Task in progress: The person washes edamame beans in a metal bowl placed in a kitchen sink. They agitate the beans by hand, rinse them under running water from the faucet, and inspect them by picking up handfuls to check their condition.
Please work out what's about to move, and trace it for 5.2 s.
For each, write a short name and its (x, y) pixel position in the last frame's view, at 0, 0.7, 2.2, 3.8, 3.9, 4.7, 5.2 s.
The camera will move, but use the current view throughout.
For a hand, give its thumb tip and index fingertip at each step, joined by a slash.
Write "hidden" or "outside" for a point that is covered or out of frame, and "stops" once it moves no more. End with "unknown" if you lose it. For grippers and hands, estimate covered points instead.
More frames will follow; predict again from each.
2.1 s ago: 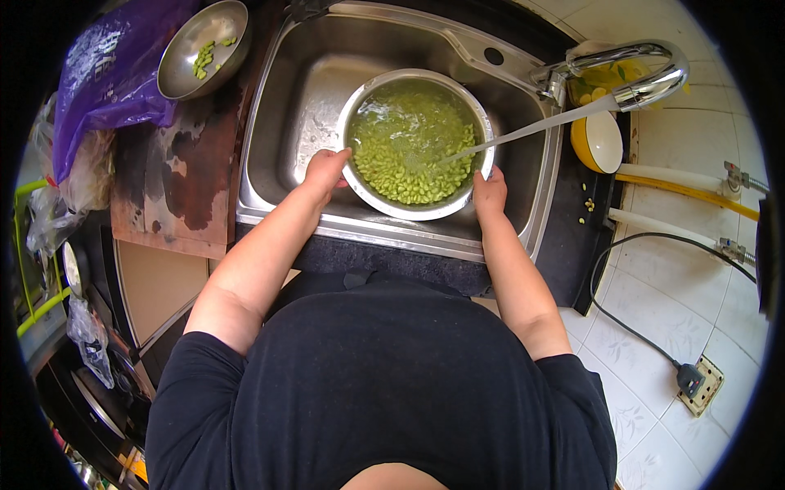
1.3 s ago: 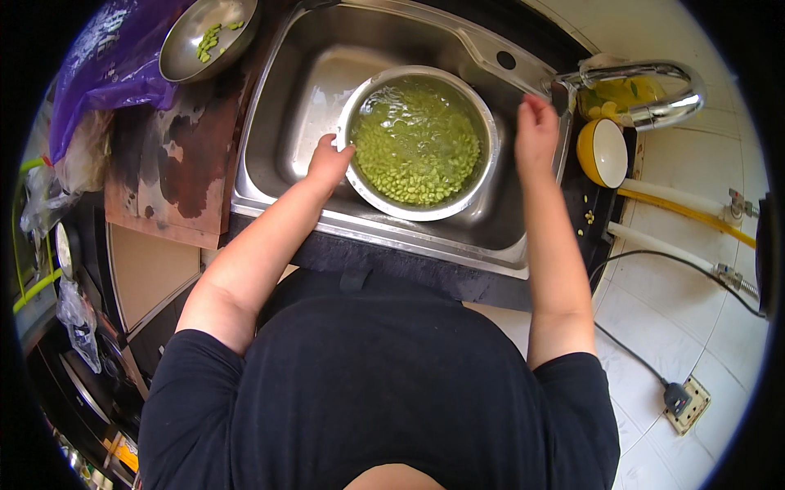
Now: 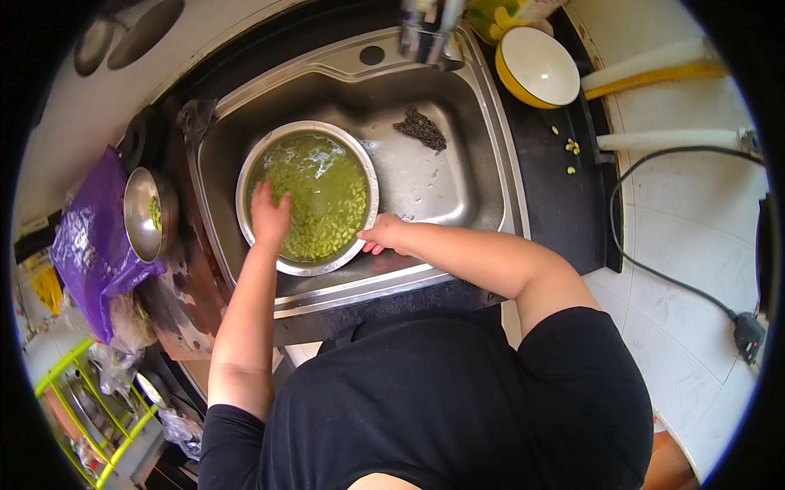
green edamame beans: (315, 211) (303, 212) (315, 207) (303, 203) (302, 199) (322, 208) (326, 219)
left hand: (286, 195)/(269, 181) (306, 210)/(305, 197) (289, 208)/(287, 203) (280, 200)/(298, 181) (279, 200)/(296, 180) (278, 197)/(281, 196) (300, 201)/(325, 196)
right hand: (355, 234)/(360, 239) (371, 196)/(374, 197) (330, 178)/(336, 177) (292, 165)/(291, 172) (293, 159)/(290, 169) (315, 150)/(324, 150) (309, 189)/(309, 197)

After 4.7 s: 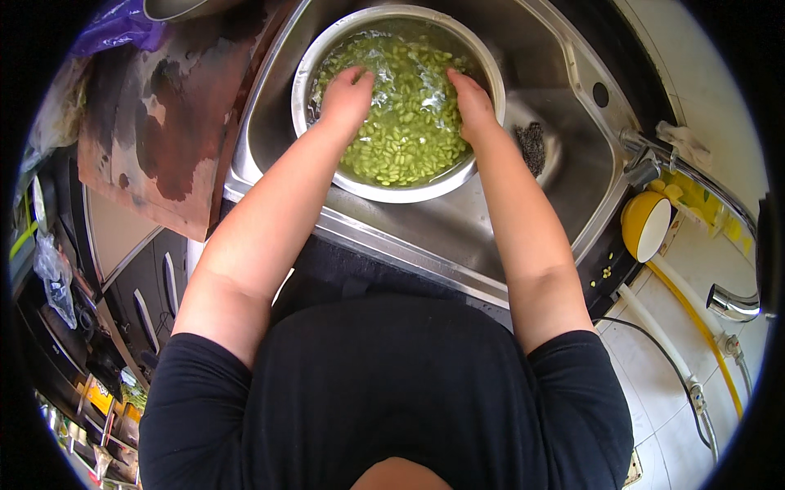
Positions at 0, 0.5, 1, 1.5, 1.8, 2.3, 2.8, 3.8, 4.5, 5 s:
large stainless steel bowl: (399, 104) (399, 104) (399, 104) (399, 104) (399, 104) (399, 104) (399, 104) (397, 101) (421, 111) (440, 125)
green edamame beans: (399, 122) (392, 135) (384, 115) (388, 116) (392, 108) (398, 109) (402, 110) (399, 105) (421, 115) (436, 135)
left hand: (368, 71)/(362, 69) (386, 96)/(410, 114) (382, 88)/(399, 90) (379, 90)/(392, 95) (375, 82)/(384, 97) (380, 80)/(391, 83) (366, 59)/(369, 68) (318, 99)/(308, 98) stops
right hand: (450, 70)/(444, 73) (403, 93)/(389, 97) (385, 87)/(386, 83) (389, 86)/(394, 80) (404, 78)/(408, 88) (424, 83)/(418, 82) (457, 94)/(446, 90) (497, 103)/(506, 108) (515, 112)/(516, 124) (550, 137)/(550, 155)

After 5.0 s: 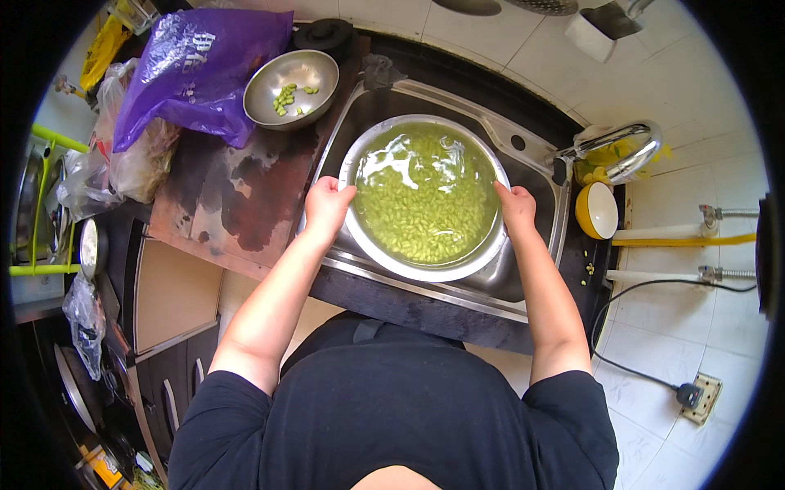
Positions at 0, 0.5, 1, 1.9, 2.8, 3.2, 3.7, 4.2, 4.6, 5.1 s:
large stainless steel bowl: (424, 197) (420, 204) (306, 226) (234, 224) stops
green edamame beans: (423, 202) (419, 213) (303, 240) (232, 231) (251, 221) (232, 210) (227, 215) (214, 214) (209, 216) (197, 228)
left hand: (351, 190)/(344, 193) (331, 186)/(324, 193) (202, 210)/(214, 218) (177, 199)/(182, 208) (223, 180)/(238, 175) (214, 182)/(230, 182) (198, 196)/(214, 190) (186, 200)/(202, 175) (187, 199)/(203, 179) (196, 201)/(204, 193)
right hand: (496, 185)/(503, 198) (516, 187)/(516, 198) (406, 199)/(414, 213) (334, 192)/(357, 201) (251, 171)/(259, 174) (235, 171)/(232, 184) (255, 172)/(243, 182) (258, 174)/(236, 175) (257, 164)/(234, 181) (216, 205)/(221, 195)

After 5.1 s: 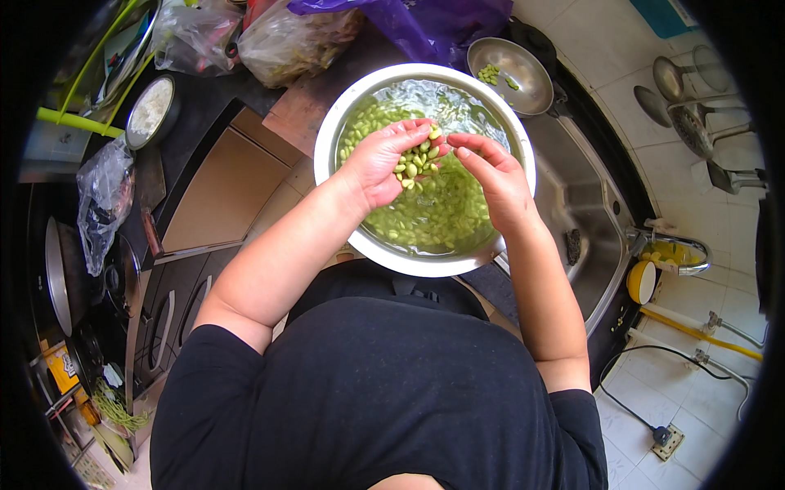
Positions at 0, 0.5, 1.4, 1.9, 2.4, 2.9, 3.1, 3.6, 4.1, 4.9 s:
green edamame beans: (418, 158) (423, 158) (426, 184) (435, 176) (449, 173) (461, 185) stops
left hand: (422, 128)/(431, 125) (434, 135)/(445, 133) (407, 147)/(418, 154) (412, 141)/(437, 147) (421, 138)/(437, 137) (440, 178)/(453, 160) (445, 181)/(458, 164) (438, 152)/(439, 138) (458, 181)/(459, 170) (458, 175)/(460, 164)
right hand: (464, 151)/(453, 140) (450, 140)/(441, 133) (469, 156)/(459, 159) (468, 148)/(445, 148) (498, 148)/(467, 147) (482, 157)/(459, 153) (482, 157)/(457, 150) (482, 156)/(456, 148) (479, 155)/(459, 149) (472, 149)/(453, 147)

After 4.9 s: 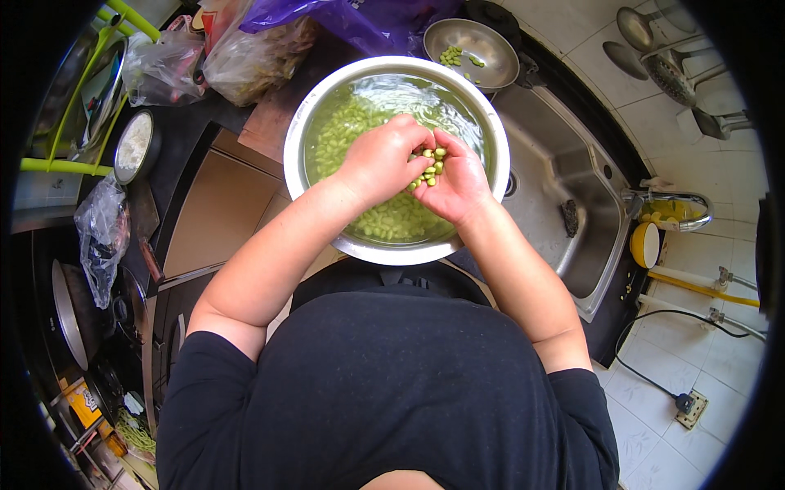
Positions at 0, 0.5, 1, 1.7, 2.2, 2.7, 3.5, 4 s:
green edamame beans: (430, 165) (427, 155) (433, 156) (436, 152) (431, 152) (385, 171) (377, 185) (357, 197)
left hand: (425, 160)/(426, 148) (362, 100)/(369, 97) (414, 155)/(420, 147) (377, 131)/(382, 131) (402, 154)/(399, 149) (291, 109)/(296, 138) (305, 129)/(312, 151) (309, 131)/(313, 154)
right hand: (438, 131)/(417, 132) (461, 129)/(423, 118) (464, 126)/(422, 114) (472, 127)/(431, 114) (471, 125)/(425, 111) (458, 123)/(461, 109) (396, 149)/(394, 164) (358, 155)/(344, 176)

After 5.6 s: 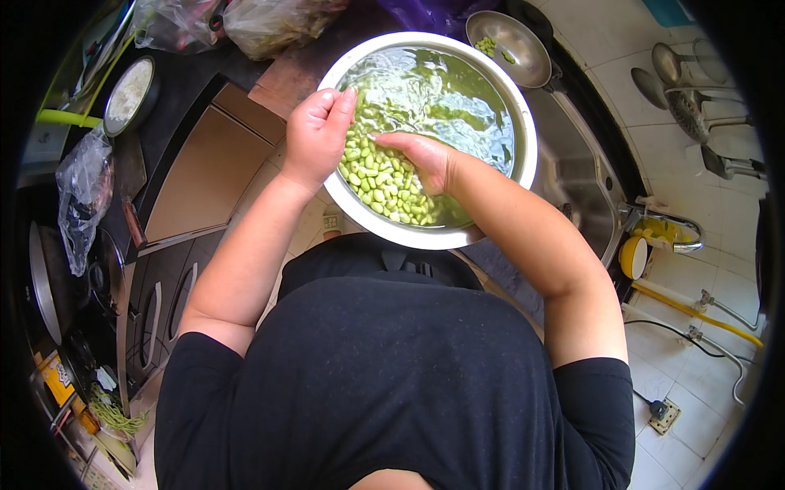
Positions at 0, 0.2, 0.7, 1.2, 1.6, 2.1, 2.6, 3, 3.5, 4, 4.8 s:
green edamame beans: (384, 175) (386, 175) (410, 159) (432, 145) (402, 152) (396, 151) (382, 163) (408, 176) (436, 150) (451, 143) (411, 149)
left hand: (352, 95)/(348, 121) (347, 93)/(348, 119) (387, 135)/(398, 124) (384, 124)/(382, 120) (363, 118)/(363, 112) (363, 119)/(361, 114) (363, 119)/(362, 116) (363, 119)/(363, 116) (367, 121)/(366, 118) (365, 120)/(364, 115) (360, 117)/(360, 114)
right hand: (373, 138)/(358, 157) (374, 137)/(357, 155) (410, 118)/(385, 133) (463, 111)/(447, 109) (438, 162)/(440, 161) (386, 176)/(395, 178) (373, 196)/(376, 190) (398, 148)/(382, 161) (467, 113)/(414, 113) (484, 98)/(447, 101) (436, 100)/(439, 96)

